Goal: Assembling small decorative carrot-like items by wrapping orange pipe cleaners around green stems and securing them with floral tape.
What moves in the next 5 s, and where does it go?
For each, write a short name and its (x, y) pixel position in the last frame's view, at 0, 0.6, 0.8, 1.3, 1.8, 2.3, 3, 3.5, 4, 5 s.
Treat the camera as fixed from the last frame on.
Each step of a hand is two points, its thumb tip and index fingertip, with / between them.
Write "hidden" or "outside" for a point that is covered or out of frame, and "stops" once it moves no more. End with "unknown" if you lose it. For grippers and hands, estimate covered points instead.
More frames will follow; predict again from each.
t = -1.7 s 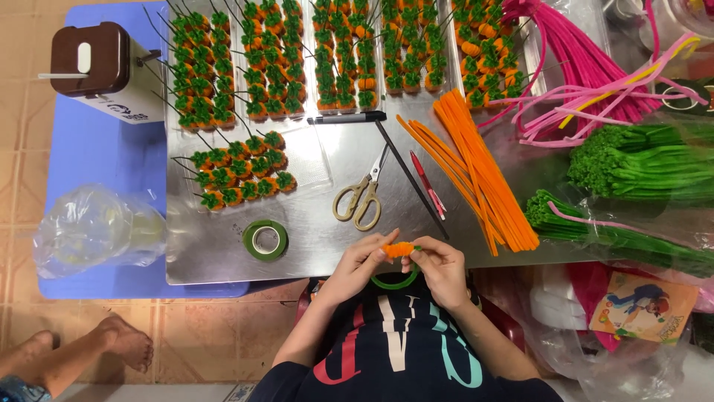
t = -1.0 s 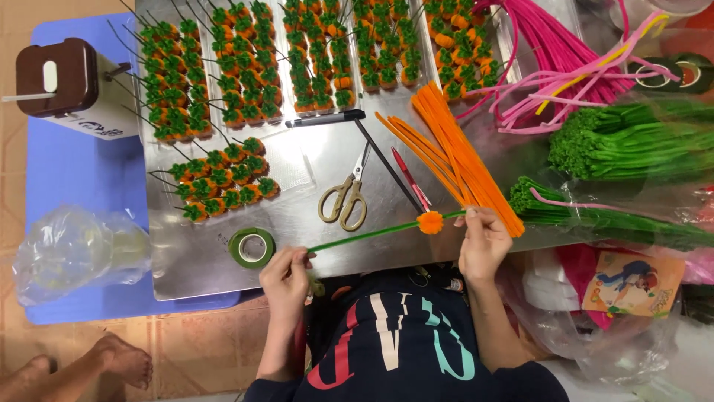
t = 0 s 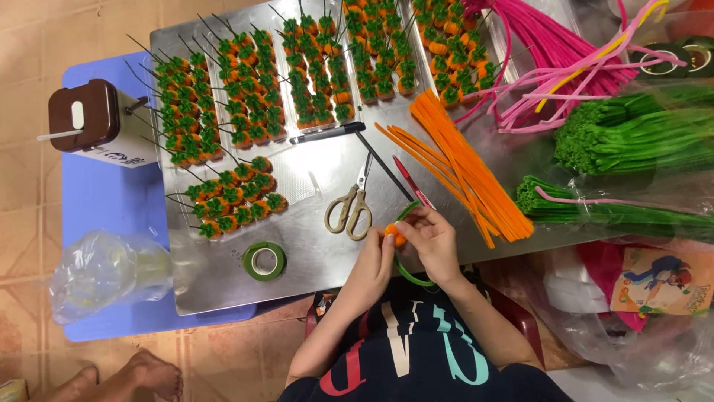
orange pipe-cleaner carrot with green stem: (395, 234) (395, 234) (401, 237) (429, 222) (461, 240) (392, 249) (391, 248) (403, 248) (394, 258) (401, 262)
left hand: (390, 235)/(396, 242) (388, 235)/(391, 259) (393, 244)/(394, 265) (390, 253)/(391, 275) (402, 262)/(416, 254) (397, 254)/(401, 247) (389, 240)/(400, 266) (403, 241)/(411, 253) (391, 240)/(412, 253) (395, 266)/(408, 254)
right hand: (397, 224)/(406, 213) (404, 214)/(403, 216) (412, 211)/(409, 219) (449, 199)/(451, 205) (470, 279)/(483, 283) (413, 282)/(404, 267) (394, 265)/(384, 258) (403, 267)/(398, 264) (400, 257)/(399, 256) (401, 270)/(404, 270)

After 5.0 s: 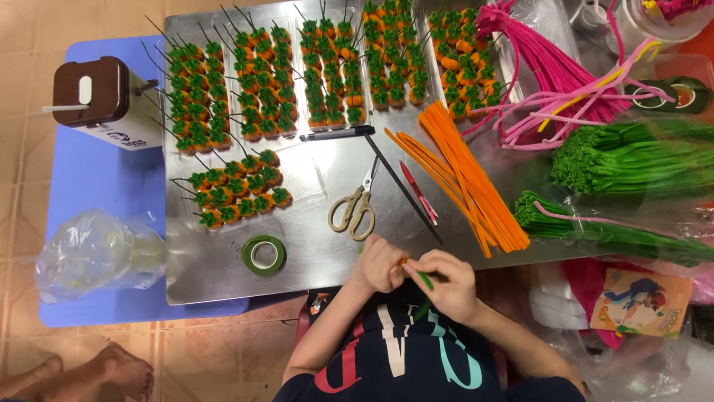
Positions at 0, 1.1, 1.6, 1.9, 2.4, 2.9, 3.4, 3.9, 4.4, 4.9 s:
orange pipe-cleaner carrot with green stem: (403, 262) (401, 249) (400, 243) (400, 257) (389, 226) (394, 244) (393, 248) (394, 241) (397, 258) (404, 244)
left hand: (395, 266)/(408, 256) (398, 247)/(402, 252) (395, 224)/(400, 252) (399, 266)/(402, 242) (386, 233)/(395, 224) (392, 248)/(397, 238) (396, 247)/(399, 240) (396, 237)/(400, 232) (392, 251)/(403, 229) (405, 253)/(405, 247)
right hand: (404, 269)/(407, 269) (402, 263)/(404, 254) (396, 254)/(397, 248) (402, 257)/(403, 265) (425, 231)/(406, 231) (397, 242)/(396, 237) (401, 245)/(397, 239) (402, 240)/(402, 235) (398, 254)/(397, 249) (405, 245)/(410, 247)

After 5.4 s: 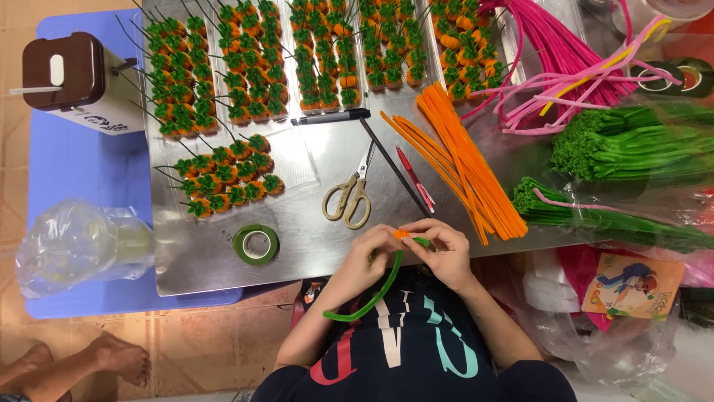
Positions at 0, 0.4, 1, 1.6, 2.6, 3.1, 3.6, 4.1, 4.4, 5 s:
orange pipe-cleaner carrot with green stem: (402, 236) (407, 225) (474, 191) (393, 230) (402, 243) (401, 253) (414, 254) (406, 245) (411, 256) (403, 214)
left hand: (391, 244)/(403, 250) (401, 251)/(410, 239) (353, 269)/(363, 272) (394, 235)/(398, 263) (406, 255)/(401, 259) (402, 257)/(399, 267) (414, 264)/(403, 276) (407, 252)/(395, 270) (413, 257)/(401, 273) (405, 227)/(409, 222)
right hand: (401, 237)/(408, 238) (410, 221)/(418, 230) (480, 190)/(484, 191) (395, 236)/(403, 238) (423, 241)/(410, 250) (418, 250)/(410, 250) (427, 273)/(434, 268) (416, 245)/(412, 239) (418, 256)/(424, 256) (408, 211)/(404, 199)

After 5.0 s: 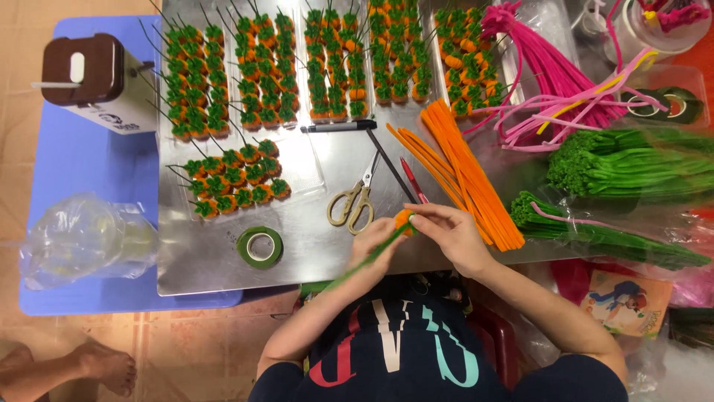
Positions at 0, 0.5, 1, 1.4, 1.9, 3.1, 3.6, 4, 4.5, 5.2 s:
orange pipe-cleaner carrot with green stem: (405, 221) (415, 246) (379, 208) (386, 229) (383, 233) (398, 246) (392, 239) (399, 260) (410, 247) (416, 246)
left hand: (407, 234)/(410, 229) (411, 249)/(418, 236) (380, 213)/(378, 202) (389, 236)/(384, 221) (383, 241)/(380, 225) (389, 251)/(399, 229) (393, 247)/(399, 222) (404, 264)/(406, 249) (398, 252)/(413, 242) (405, 254)/(415, 226)
right hand: (410, 219)/(406, 208) (413, 248)/(404, 229) (394, 225)/(394, 207) (391, 243)/(394, 227) (395, 246)/(392, 241) (407, 244)/(401, 239) (401, 243)/(396, 234) (417, 264)/(411, 260) (418, 255)/(423, 263) (425, 254)/(424, 254)

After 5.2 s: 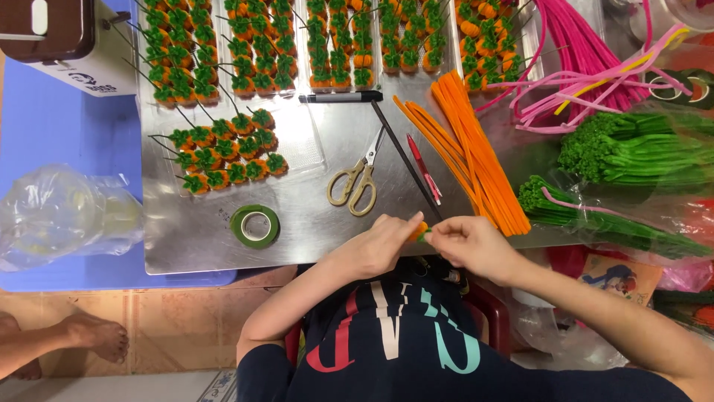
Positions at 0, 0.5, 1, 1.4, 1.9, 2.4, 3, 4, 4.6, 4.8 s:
orange pipe-cleaner carrot with green stem: (419, 231) (405, 226) (409, 219) (406, 236) (393, 213) (377, 203) (398, 227) (394, 234) (406, 236) (405, 233)
left hand: (407, 239)/(420, 211) (407, 228)/(414, 211) (402, 228)/(411, 228) (398, 244)/(411, 210) (391, 216)/(392, 203) (374, 205)/(383, 195) (396, 228)/(400, 216) (392, 242)/(402, 215) (400, 249)/(412, 238) (398, 245)/(412, 234)
right hand: (428, 240)/(427, 240) (414, 227)/(414, 222) (415, 224)/(416, 217) (407, 227)/(410, 219) (388, 208)/(408, 208) (388, 225)/(386, 210) (419, 234)/(413, 224) (407, 237)/(401, 226) (423, 243)/(420, 240) (416, 239)/(417, 248)

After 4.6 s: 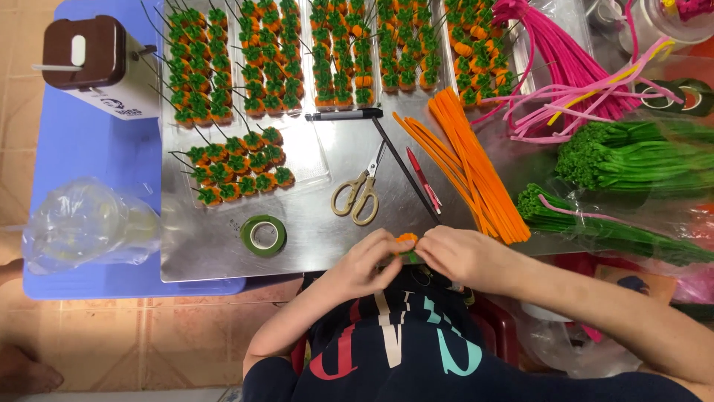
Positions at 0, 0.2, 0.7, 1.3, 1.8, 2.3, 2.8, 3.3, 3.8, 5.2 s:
orange pipe-cleaner carrot with green stem: (407, 242) (407, 240) (412, 250) (397, 233) (366, 221) (364, 220) (383, 239) (398, 245) stops
left hand: (403, 255)/(413, 244) (401, 252)/(413, 241) (404, 252)/(415, 234) (388, 241)/(383, 229) (359, 227)/(366, 210) (362, 226)/(367, 213) (386, 240)/(388, 228) (398, 247)/(396, 232) (399, 248)/(400, 229) (402, 263)/(409, 249)
right hand: (423, 249)/(421, 246) (418, 246)/(419, 255) (423, 249)/(421, 260) (405, 243)/(403, 224) (400, 266)/(400, 226) (399, 257)/(393, 248) (402, 249)/(398, 243) (413, 253)/(408, 246) (408, 249)/(406, 242) (414, 253)/(416, 258)

